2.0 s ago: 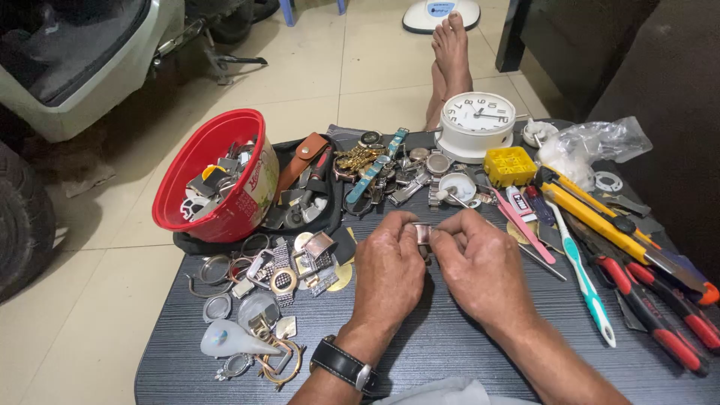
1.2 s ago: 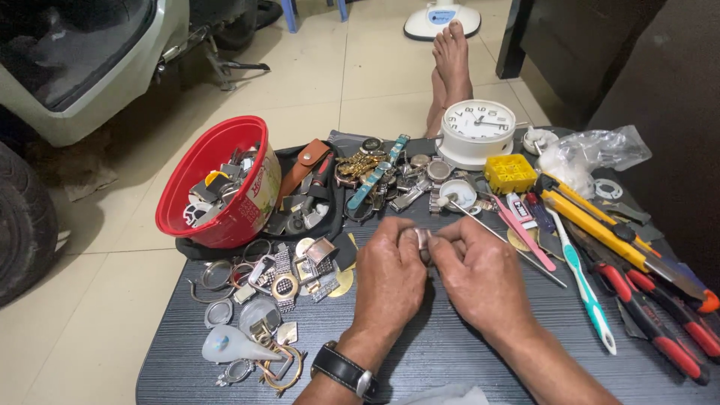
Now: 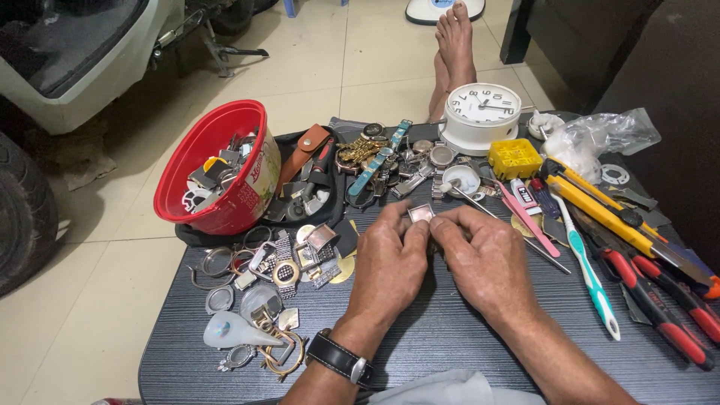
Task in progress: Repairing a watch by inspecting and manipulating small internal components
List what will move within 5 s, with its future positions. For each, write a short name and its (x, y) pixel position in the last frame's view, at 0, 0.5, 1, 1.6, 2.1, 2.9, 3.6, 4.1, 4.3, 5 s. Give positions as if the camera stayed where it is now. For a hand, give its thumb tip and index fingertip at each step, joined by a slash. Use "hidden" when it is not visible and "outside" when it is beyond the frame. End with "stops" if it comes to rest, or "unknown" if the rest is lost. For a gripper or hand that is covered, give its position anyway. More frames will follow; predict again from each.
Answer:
left hand: (421, 230)/(413, 205) (418, 220)/(420, 217) (420, 223)/(416, 221) (424, 225)/(419, 221) (425, 234)/(425, 217) (422, 229)/(422, 218) (425, 230)/(423, 216) (424, 231)/(418, 216) (426, 229)/(418, 215) (426, 231)/(426, 217)
right hand: (439, 227)/(429, 228) (440, 232)/(439, 240) (437, 237)/(440, 251) (437, 235)/(442, 250) (437, 234)/(436, 239) (440, 236)/(442, 245) (439, 233)/(441, 241) (442, 233)/(446, 249) (443, 234)/(447, 247) (447, 229)/(444, 237)

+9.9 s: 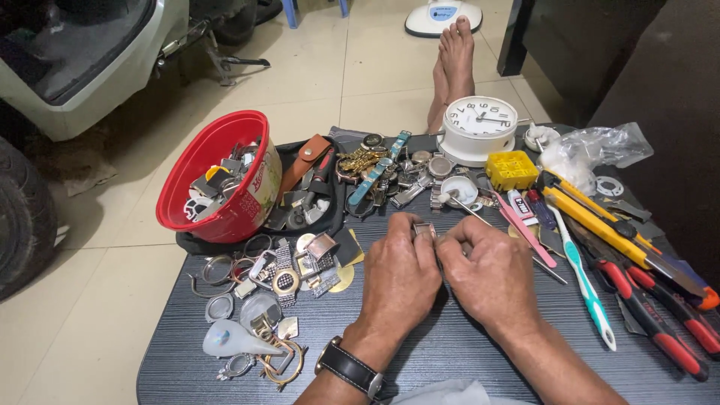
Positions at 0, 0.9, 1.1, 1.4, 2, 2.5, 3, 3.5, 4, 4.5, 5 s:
left hand: (425, 236)/(419, 230) (433, 240)/(420, 232) (429, 239)/(419, 232) (424, 236)/(418, 230) (416, 232)/(416, 224) (419, 233)/(417, 225) (420, 234)/(419, 226) (420, 235)/(419, 227) (413, 228)/(415, 219) stops

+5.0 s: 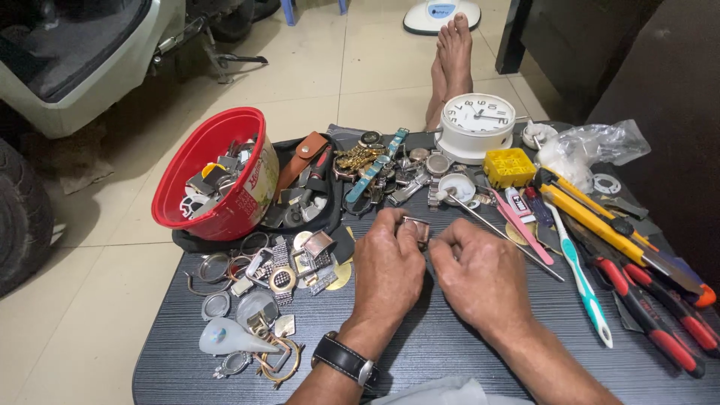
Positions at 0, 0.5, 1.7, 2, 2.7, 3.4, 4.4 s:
left hand: (409, 226)/(413, 216) (408, 228)/(420, 217) (412, 231)/(429, 224) (412, 231)/(430, 224) (415, 233)/(433, 227) (413, 232)/(433, 225) (417, 232)/(427, 226)

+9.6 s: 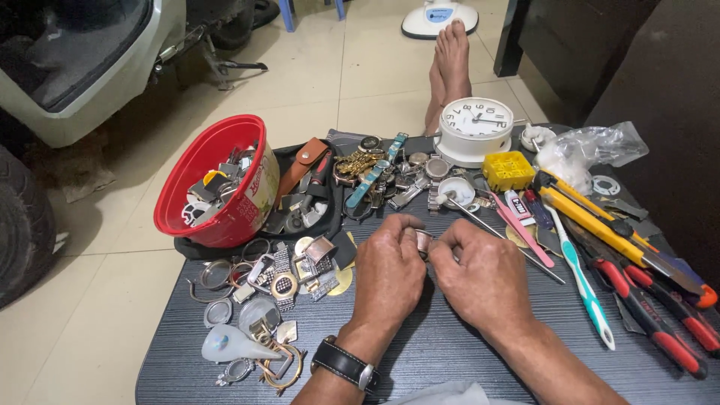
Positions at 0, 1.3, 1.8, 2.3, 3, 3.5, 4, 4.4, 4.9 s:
small rectangular metal watch case: (422, 241) (420, 239) (422, 242) (420, 241) (423, 227) stops
left hand: (411, 235)/(419, 228) (408, 234)/(418, 226) (407, 236)/(416, 229) (404, 236)/(421, 230) (415, 233)/(416, 213) (420, 235)/(411, 214) (417, 237)/(417, 224) stops
right hand: (438, 249)/(443, 262) (438, 252)/(441, 264) (440, 256)/(445, 270) (436, 248)/(438, 257) (436, 241)/(432, 245) (441, 246)/(440, 255) (438, 242)/(435, 252) stops

